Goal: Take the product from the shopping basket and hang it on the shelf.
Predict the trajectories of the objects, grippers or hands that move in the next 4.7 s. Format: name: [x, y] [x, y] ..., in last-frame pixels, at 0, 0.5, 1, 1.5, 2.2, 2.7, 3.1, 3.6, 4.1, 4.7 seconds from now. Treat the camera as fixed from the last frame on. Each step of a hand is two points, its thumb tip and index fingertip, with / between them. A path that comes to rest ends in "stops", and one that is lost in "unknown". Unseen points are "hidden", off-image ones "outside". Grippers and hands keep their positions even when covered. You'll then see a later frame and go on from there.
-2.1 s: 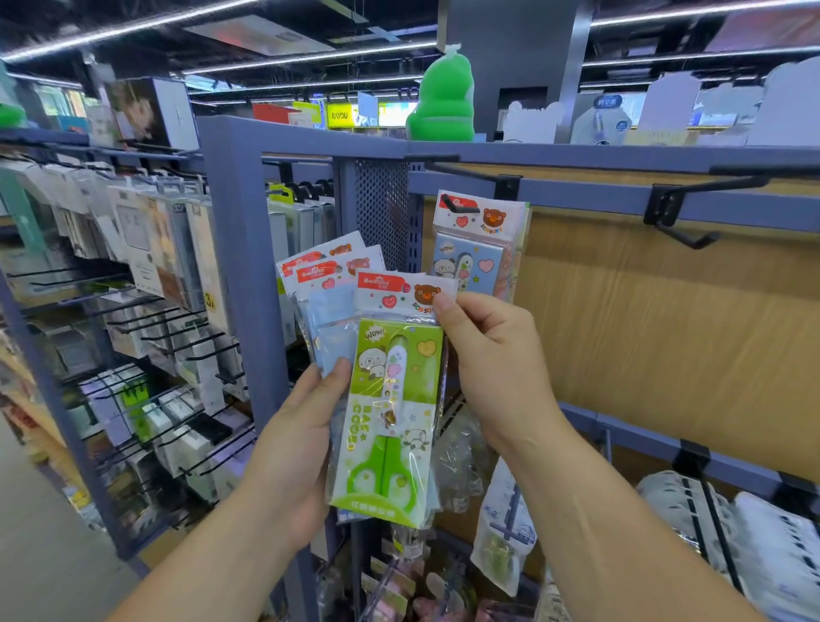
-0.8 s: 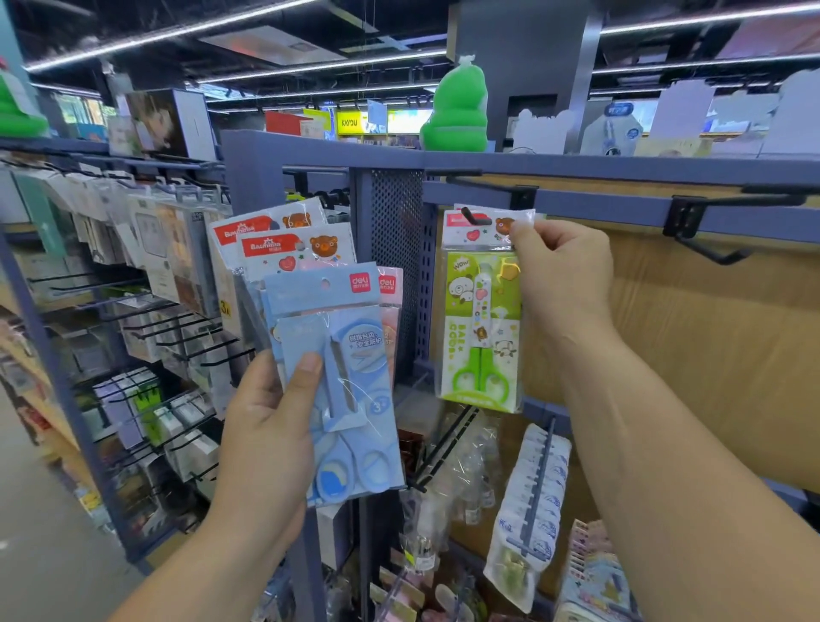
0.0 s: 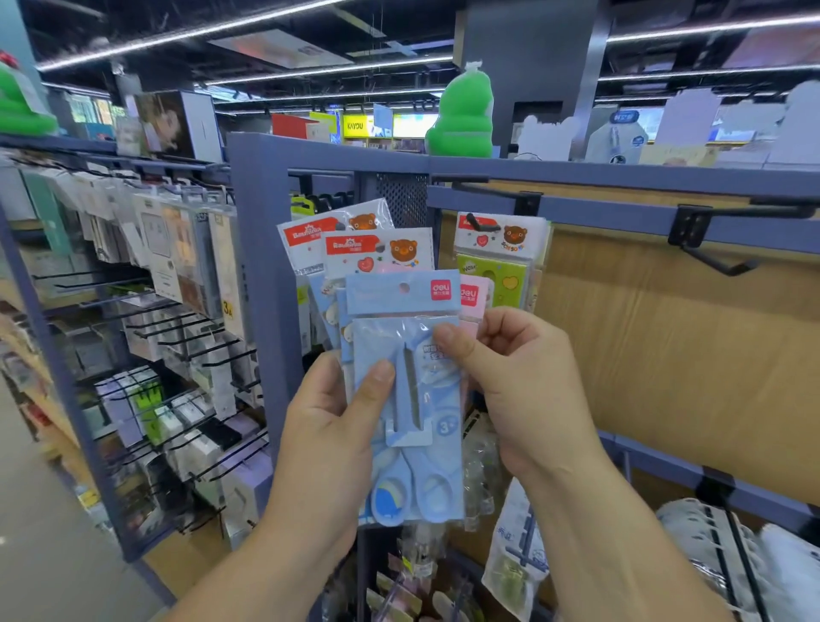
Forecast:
light blue Deli scissors pack: [407, 398] [440, 407] [463, 331] [466, 323] [490, 301] [495, 284] hidden hidden hidden hidden
pink Deli scissors pack: [473, 308] [372, 400] [358, 383] [350, 375] [359, 390] [402, 409] [467, 340] [476, 321] [468, 298] [461, 255]
blue cartoon scissors pack: [359, 263] [339, 328] [304, 316] [284, 301] [294, 311] [338, 323] [334, 353] [327, 338] [388, 345] [461, 390]
blue cartoon scissors pack: [314, 276] [298, 284] [263, 277] [234, 256] [244, 270] [288, 287] [267, 302] [258, 278] [332, 291] [387, 342]
left hand: [386, 367]/[391, 345] [379, 378]/[377, 356] [333, 363]/[334, 349] [319, 355]/[318, 344] [332, 377]/[333, 349] [342, 372]/[362, 353] [308, 368]/[324, 372] [292, 347]/[309, 345] [344, 348]/[368, 323] [379, 345]/[392, 330]
right hand: [429, 332]/[448, 343] [464, 332]/[450, 322] [498, 221]/[506, 273] [495, 226]/[519, 266] [492, 251]/[506, 271] [420, 337]/[410, 324] [502, 221]/[494, 280] [497, 224]/[498, 277] [477, 266]/[509, 278] [481, 296]/[462, 331]

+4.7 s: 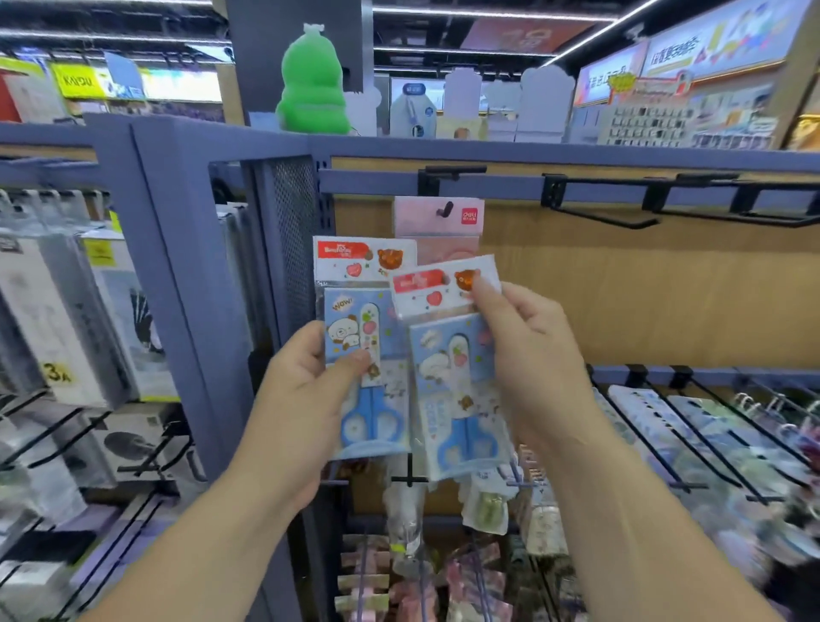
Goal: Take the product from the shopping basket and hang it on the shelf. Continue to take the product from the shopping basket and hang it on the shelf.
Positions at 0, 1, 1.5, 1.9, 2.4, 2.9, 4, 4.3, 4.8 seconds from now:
blue cartoon scissors pack: [457, 369] [473, 284] [463, 307] [458, 308] [467, 286] [468, 292] hidden hidden hidden
blue cartoon scissors pack: [366, 348] [326, 343] [405, 301] [399, 301] [417, 284] [416, 296] stops
left hand: [361, 353]/[374, 334] [328, 324]/[333, 318] [413, 270]/[415, 271] [405, 274]/[411, 277] [415, 269]/[413, 282] [421, 380]/[381, 338] outside outside outside
right hand: [472, 279]/[451, 315] [474, 179]/[485, 245] [480, 221]/[461, 264] [478, 221]/[455, 260] [478, 246]/[465, 259] [551, 369]/[551, 377] outside outside outside

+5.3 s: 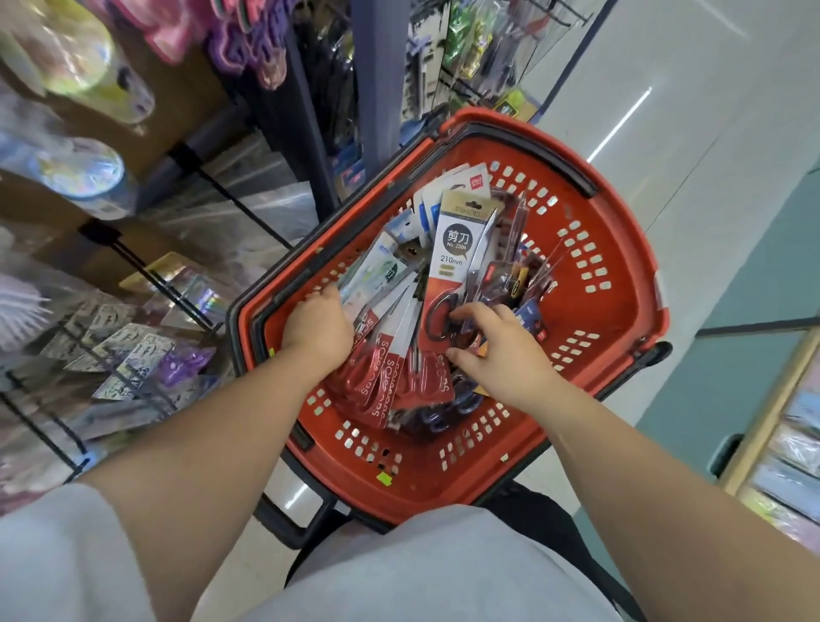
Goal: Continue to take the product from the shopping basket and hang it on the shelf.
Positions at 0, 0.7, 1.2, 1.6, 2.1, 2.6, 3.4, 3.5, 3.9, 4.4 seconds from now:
blue scissors pack with patterned header: hidden hidden [353, 285] [346, 285] [366, 291] [399, 404] outside hidden hidden hidden
light blue Deli scissors pack: hidden [299, 353] [295, 407] [266, 417] [261, 436] [320, 504] outside hidden hidden hidden
green scissors pack with patterned header: hidden [306, 234] [278, 306] [240, 319] [237, 325] [236, 360] hidden hidden hidden hidden
blue scissors pack with patterned header: hidden [259, 199] [204, 304] [162, 324] [149, 330] [94, 403] hidden hidden hidden hidden
left hand: [340, 312]/[326, 297] [302, 344]/[305, 317] [305, 396]/[284, 372] [277, 397]/[249, 378] [274, 418]/[249, 393] [319, 463]/[273, 442] outside unknown
right hand: [450, 349]/[451, 315] [347, 322]/[345, 292] [349, 314]/[346, 303] [365, 261]/[372, 252] [402, 284]/[381, 285] [372, 316]/[361, 338] unknown

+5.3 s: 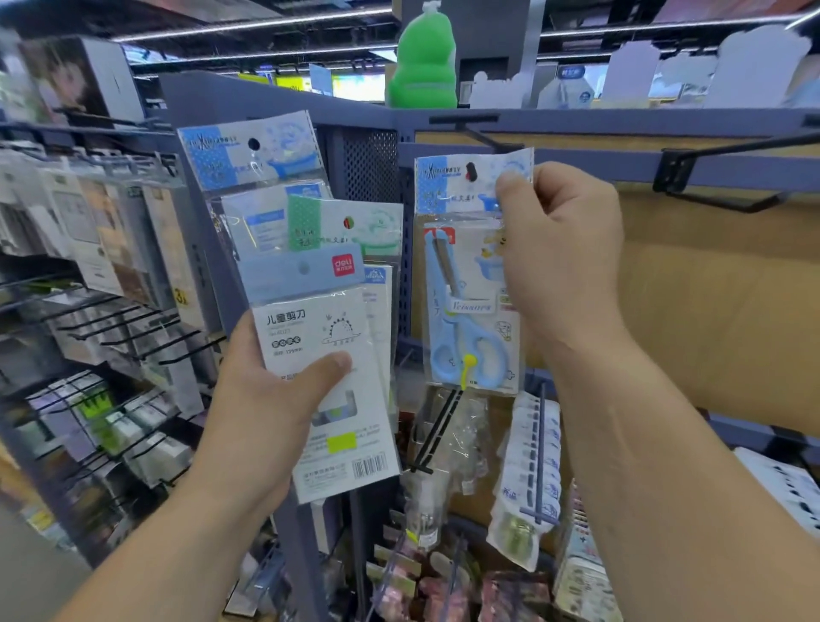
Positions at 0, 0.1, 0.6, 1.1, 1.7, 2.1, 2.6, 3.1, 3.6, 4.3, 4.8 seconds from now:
blue scissors pack with patterned header: [473, 272] [476, 276] [488, 259] [488, 259] [488, 259] [488, 259] [488, 259] [488, 259] hidden hidden hidden
light blue Deli scissors pack: [322, 373] [327, 373] [358, 386] [391, 405] [431, 388] [466, 369] [453, 400] [469, 377] [467, 285] [492, 247] [492, 247]
green scissors pack with patterned header: [372, 263] [379, 262] [402, 267] [410, 249] [385, 243] [355, 335] [397, 342] [355, 331] [331, 317] [404, 341] [514, 346]
blue scissors pack with patterned header: [260, 212] [267, 211] [292, 222] [314, 256] [304, 260] [253, 266] [311, 261] [258, 253] [225, 238] [308, 254] [335, 277]
green Deli scissors pack: hidden hidden hidden hidden [359, 481] [347, 470] [367, 489] [334, 481] [318, 464] [359, 495] [384, 415]
left hand: [339, 354]/[311, 309] [345, 353]/[316, 309] [374, 367]/[349, 317] [413, 393]/[365, 336] [368, 357]/[355, 313] [321, 346]/[307, 323] [352, 352]/[344, 316] [312, 343]/[304, 312] [287, 329]/[274, 298] [358, 360]/[344, 313] [362, 356]/[351, 316]
right hand: [505, 176]/[539, 226] [510, 182]/[531, 239] [377, 318]/[423, 320] [416, 348]/[426, 377] [463, 326]/[442, 338] [501, 308]/[487, 347] [452, 323]/[444, 349] [492, 280]/[469, 276] [505, 166]/[511, 239] [383, 330]/[408, 316] [499, 326]/[517, 298]

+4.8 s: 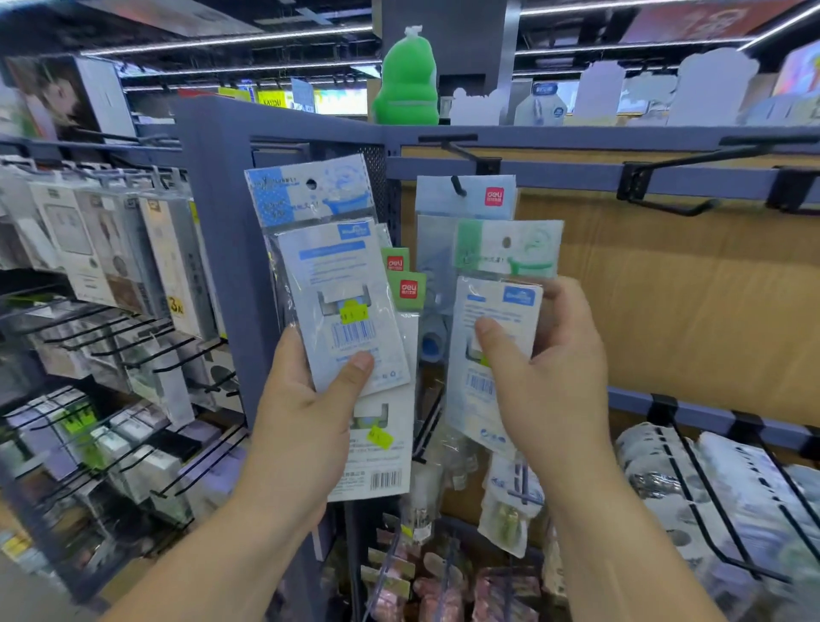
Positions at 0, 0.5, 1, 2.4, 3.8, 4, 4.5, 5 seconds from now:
green scissors pack with patterned header: [497, 340] [445, 356] [453, 310] [480, 241] [480, 241] [480, 241] hidden hidden
blue scissors pack with patterned header: [333, 278] [364, 266] [306, 265] [413, 273] [433, 400] [444, 360] [463, 286] [446, 220]
green scissors pack with patterned header: hidden hidden hidden hidden [313, 256] [300, 238] [301, 221] [315, 214]
green Deli scissors pack: [395, 260] [382, 254] [369, 247] hidden [316, 274] [304, 257] [308, 239] [324, 234]
green Deli scissors pack: [381, 404] [400, 419] [357, 386] [394, 421] [300, 394] [294, 382] [306, 367] [316, 350]
left hand: [360, 350]/[349, 314] [389, 358]/[380, 308] [335, 331]/[324, 293] [407, 409]/[387, 326] [331, 400]/[289, 329] [321, 386]/[287, 311] [333, 372]/[294, 293] [344, 367]/[304, 292]
right hand: [483, 320]/[498, 294] [445, 314]/[459, 268] [492, 201]/[477, 251] [417, 302]/[439, 271] [469, 317]/[442, 323] [475, 238]/[475, 302] [488, 176]/[489, 238] [372, 290]/[380, 301]

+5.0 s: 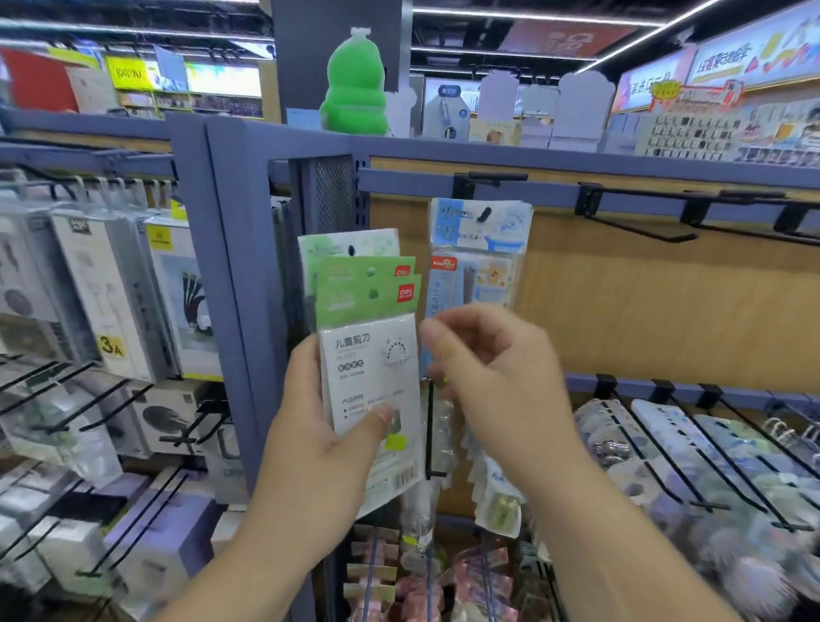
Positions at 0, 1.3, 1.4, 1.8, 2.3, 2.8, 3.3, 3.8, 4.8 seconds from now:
green scissors pack with patterned header: [348, 246] [467, 382] [467, 381] [473, 343] [484, 307] [474, 297] [479, 260] stops
green Deli scissors pack: [365, 268] [416, 357] [413, 350] [391, 378] [349, 360] [384, 366] [454, 399] [508, 307] [508, 312]
green Deli scissors pack: [372, 391] hidden hidden hidden hidden [329, 306] [394, 391] [357, 379] [431, 290]
left hand: [387, 401]/[368, 335] [422, 375]/[452, 356] [420, 366]/[453, 354] [379, 346]/[415, 357] [314, 325]/[353, 320] [360, 325]/[391, 329] [405, 318]/[438, 325] [337, 290]/[373, 298] [450, 198]/[453, 226]
right hand: [420, 323]/[426, 332] [490, 332]/[482, 312] [490, 331]/[484, 314] [527, 275]/[498, 279] [516, 224]/[510, 266] [495, 268]/[499, 285] [487, 322]/[479, 314] [519, 185]/[533, 247] [527, 227]/[507, 242]

